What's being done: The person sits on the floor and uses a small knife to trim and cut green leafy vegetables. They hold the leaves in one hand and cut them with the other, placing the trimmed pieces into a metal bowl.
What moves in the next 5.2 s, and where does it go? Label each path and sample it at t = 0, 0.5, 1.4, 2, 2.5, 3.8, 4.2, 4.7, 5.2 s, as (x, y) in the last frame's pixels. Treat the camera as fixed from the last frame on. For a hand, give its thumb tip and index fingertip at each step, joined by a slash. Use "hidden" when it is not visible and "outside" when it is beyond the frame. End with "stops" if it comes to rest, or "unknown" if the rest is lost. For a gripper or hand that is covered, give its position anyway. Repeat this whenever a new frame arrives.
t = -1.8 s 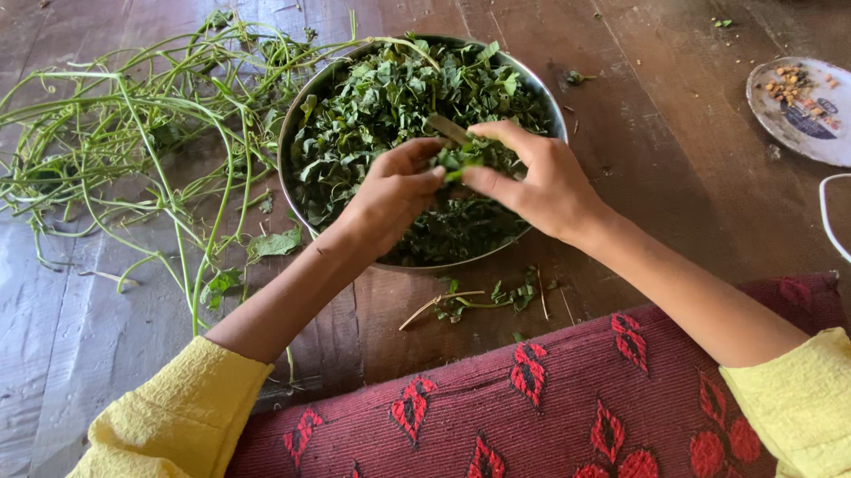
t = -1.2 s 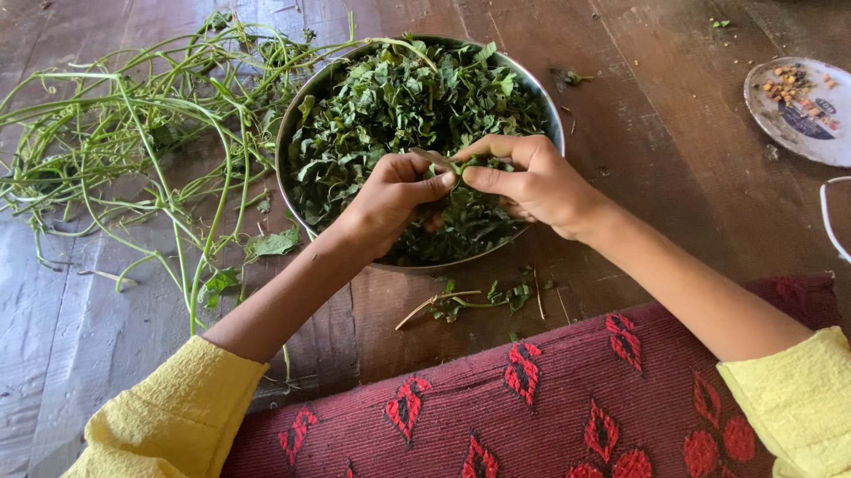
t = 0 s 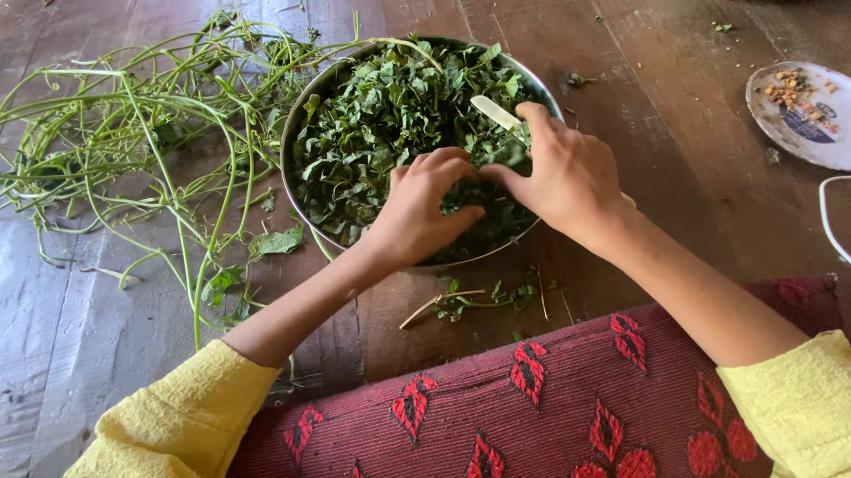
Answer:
small knife: (521, 130) (516, 157) (485, 135) (481, 144) (480, 144) (513, 140) (486, 143) (462, 158) (507, 150)
bunch of green leaves: hidden hidden (479, 157) (478, 165) (477, 166) (468, 174) (455, 169) (458, 165) (450, 172)
left hand: (476, 216)/(472, 172) (446, 216)/(450, 190) (472, 204)/(452, 136) (454, 193)/(453, 166) (458, 190)/(454, 171) (457, 202)/(455, 172) (425, 183)/(444, 137) (454, 185)/(457, 167) (448, 184)/(452, 161)
right hand: (486, 170)/(522, 108) (493, 204)/(516, 149) (497, 173)/(494, 117) (495, 183)/(491, 113) (495, 180)/(487, 117) (502, 167)/(513, 125) (490, 177)/(493, 127) (465, 180)/(462, 150) (496, 167)/(495, 144)

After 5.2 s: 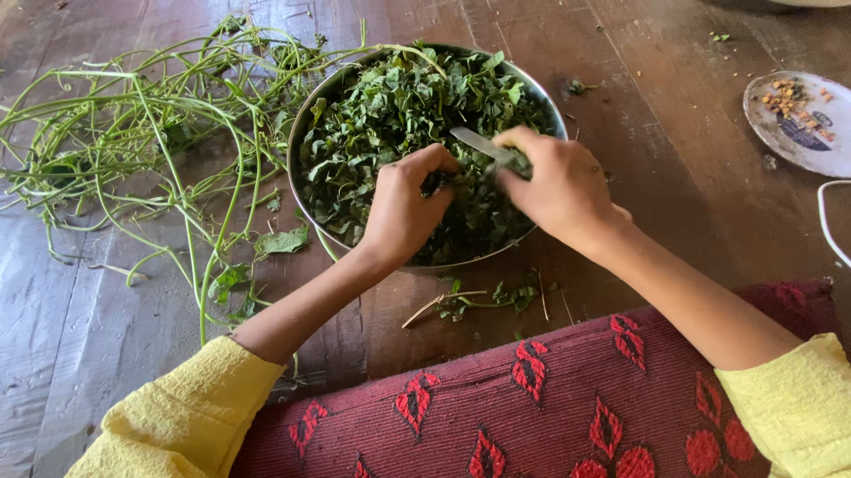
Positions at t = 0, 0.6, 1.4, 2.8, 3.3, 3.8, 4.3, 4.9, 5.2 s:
small knife: (508, 157) (503, 174) (476, 171) (460, 166) (513, 151) (469, 153) (469, 159) (469, 196) (471, 187)
bunch of green leaves: (452, 178) (433, 178) (452, 175) (460, 176) (453, 165) (459, 166) (461, 176) (460, 221) (465, 213)
left hand: (450, 190)/(454, 168) (436, 190)/(438, 167) (459, 192)/(458, 161) (457, 188)/(457, 168) (445, 176)/(448, 160) (445, 174)/(454, 162) (447, 184)/(459, 160) (461, 200)/(473, 187) (459, 204)/(478, 176)
right hand: (497, 173)/(496, 151) (506, 195)/(507, 180) (476, 194)/(476, 147) (468, 181)/(457, 162) (482, 166)/(499, 119) (458, 191)/(465, 145) (464, 177)/(463, 157) (480, 211)/(470, 200) (490, 192)/(477, 187)

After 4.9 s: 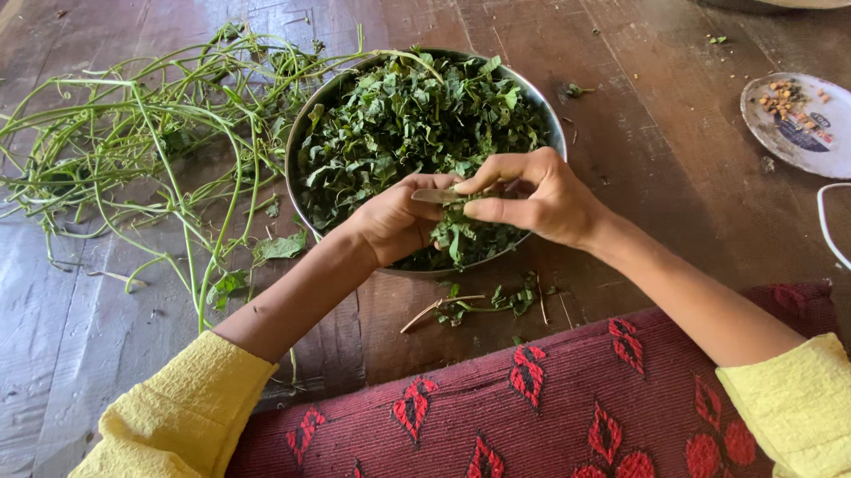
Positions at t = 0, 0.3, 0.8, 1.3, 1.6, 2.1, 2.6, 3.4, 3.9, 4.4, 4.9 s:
small knife: (465, 198) (468, 189) (491, 147) (462, 169) (481, 137) (465, 156) (466, 166) (496, 127) (486, 136) (486, 137) (470, 152)
bunch of green leaves: (457, 223) (462, 215) (472, 184) (460, 192) (465, 175) (471, 175) (464, 172) (482, 167) (475, 162) (474, 162) (469, 169)
left hand: (458, 202)/(470, 188) (456, 206)/(475, 178) (449, 186)/(459, 175) (456, 183)/(458, 177) (450, 173)/(457, 168) (453, 172)/(463, 168) (458, 182)/(467, 185) (456, 180)/(463, 171) (458, 180)/(465, 171) (458, 179)/(466, 169) (450, 172)/(460, 167)
right hand: (477, 213)/(467, 201) (486, 194)/(474, 189) (498, 149)/(491, 148) (469, 182)/(464, 168) (488, 146)/(480, 139) (456, 199)/(465, 147) (470, 183)/(466, 170) (499, 147)/(494, 128) (486, 166)/(491, 128) (482, 165)/(488, 124) (455, 208)/(461, 138)

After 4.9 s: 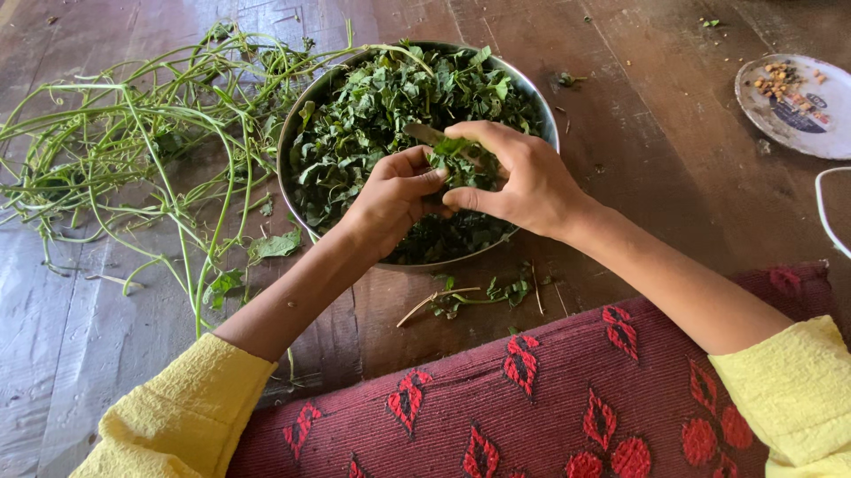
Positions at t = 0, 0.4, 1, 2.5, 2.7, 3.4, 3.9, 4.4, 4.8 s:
small knife: (459, 146) (456, 158) (457, 172) (519, 147) (519, 155) (512, 180) (512, 142) (493, 145) (498, 136)
bunch of green leaves: (459, 163) (456, 165) (454, 180) hidden hidden hidden hidden hidden hidden
bunch of green leaves: hidden hidden hidden hidden hidden hidden (463, 154) (454, 156) (446, 157)
left hand: (441, 167)/(450, 162) (441, 177)/(450, 164) (448, 185)/(459, 170) (435, 206)/(455, 196) (442, 188)/(443, 181) (460, 179)/(435, 184) (460, 180)/(447, 145) (469, 180)/(456, 151) (461, 178)/(459, 169)
right hand: (445, 203)/(450, 132) (458, 176)/(454, 152) (472, 176)/(461, 175) (494, 136)/(507, 91) (495, 172)/(522, 143) (488, 205)/(505, 178) (492, 147)/(497, 132) (474, 161)/(496, 166) (476, 137)/(498, 135)

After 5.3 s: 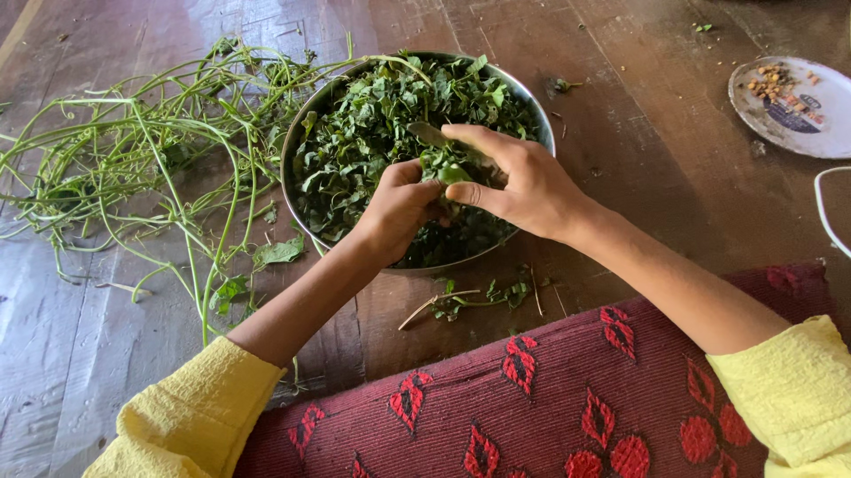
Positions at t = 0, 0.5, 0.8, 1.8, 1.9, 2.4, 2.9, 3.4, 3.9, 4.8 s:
small knife: (459, 149) (459, 161) (470, 168) (494, 141) (491, 134) (462, 159) (463, 144) (460, 163) (514, 138) (434, 174)
left hand: (447, 176)/(455, 177) (459, 179)/(464, 186) (463, 187)/(473, 192) (460, 202)/(463, 179) (450, 184)/(451, 165) (453, 185)/(448, 164) (448, 179)/(441, 158) (429, 193)/(443, 162) (412, 132)/(419, 110) (389, 107)/(390, 93)
right hand: (446, 196)/(442, 127) (468, 172)/(448, 156) (478, 167)/(456, 168) (492, 130)/(471, 129) (492, 129)/(475, 123) (469, 169)/(454, 157) (460, 175)/(459, 133) (469, 167)/(454, 161) (518, 154)/(514, 97) (455, 186)/(424, 170)

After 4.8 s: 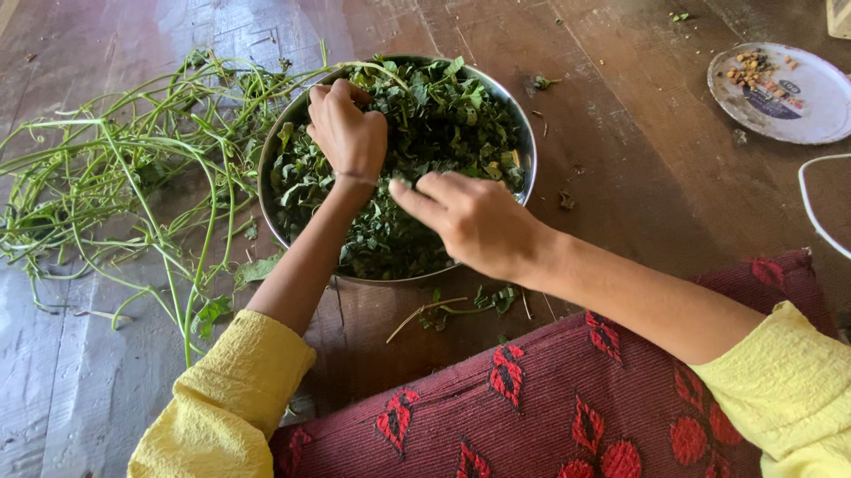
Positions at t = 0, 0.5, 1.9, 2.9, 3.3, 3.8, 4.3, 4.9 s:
small knife: (406, 187) (403, 193) (476, 137) (480, 130) (472, 146) (475, 152) (474, 174) (471, 138)
bunch of green leaves: hidden hidden hidden hidden hidden hidden (423, 217) (437, 172)
left hand: (362, 119)/(362, 104) (363, 114)/(364, 101) (447, 252)/(452, 211) (429, 253)/(437, 205) (421, 235)/(428, 210) (424, 248)/(430, 210) (406, 230)/(415, 205) (448, 202)/(429, 156)
right hand: (428, 198)/(395, 184) (435, 196)/(397, 186) (477, 150)/(481, 110) (492, 135)/(484, 101) (486, 155)/(470, 133) (475, 163)/(471, 138) (439, 225)/(464, 168) (453, 155)/(464, 118)

